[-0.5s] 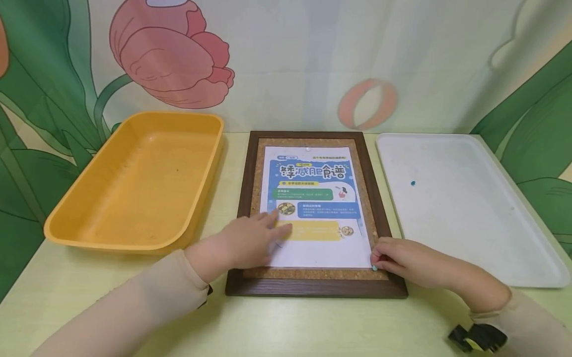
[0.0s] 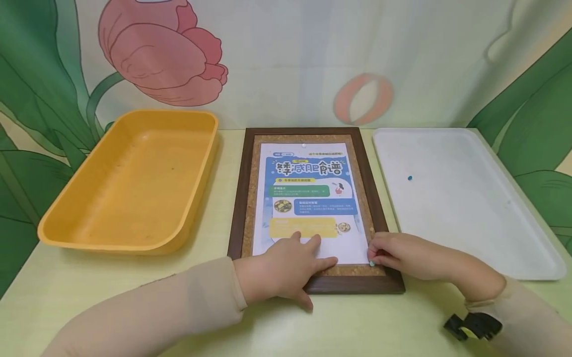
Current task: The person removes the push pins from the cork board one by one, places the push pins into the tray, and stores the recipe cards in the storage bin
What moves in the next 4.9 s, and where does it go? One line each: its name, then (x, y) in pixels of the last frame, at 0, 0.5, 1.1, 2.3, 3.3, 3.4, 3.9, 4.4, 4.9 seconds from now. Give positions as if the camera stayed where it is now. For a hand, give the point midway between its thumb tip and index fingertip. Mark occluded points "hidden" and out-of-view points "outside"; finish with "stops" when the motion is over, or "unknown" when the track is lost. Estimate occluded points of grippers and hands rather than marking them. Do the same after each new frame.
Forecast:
light green push pin: (372, 264) (372, 262) (375, 262) (385, 247) (404, 224) (406, 222) (413, 209) (419, 193) (419, 188)
left hand: (322, 276) (318, 272) (318, 271) (285, 240) stops
right hand: (366, 254) (367, 254) (370, 253) (379, 240) (398, 219) (400, 218) (405, 206) (409, 191) (409, 187)

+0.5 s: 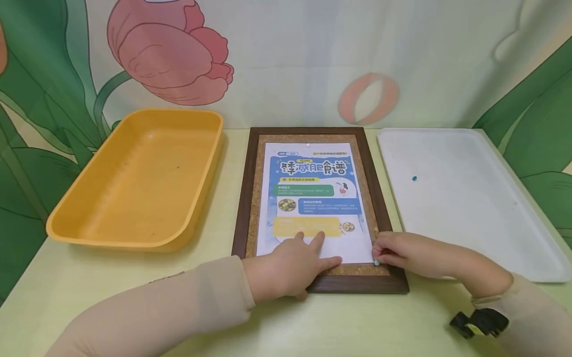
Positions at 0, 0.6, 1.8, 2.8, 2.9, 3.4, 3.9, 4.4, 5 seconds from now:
light green push pin: (376, 262) (379, 261) (389, 247) (408, 225) (411, 223) (417, 209) (424, 194) (423, 189) (419, 185)
left hand: (322, 271) (321, 270) (289, 239) stops
right hand: (371, 254) (374, 252) (383, 240) (402, 220) (404, 218) (409, 206) (413, 192) (414, 188) (410, 186)

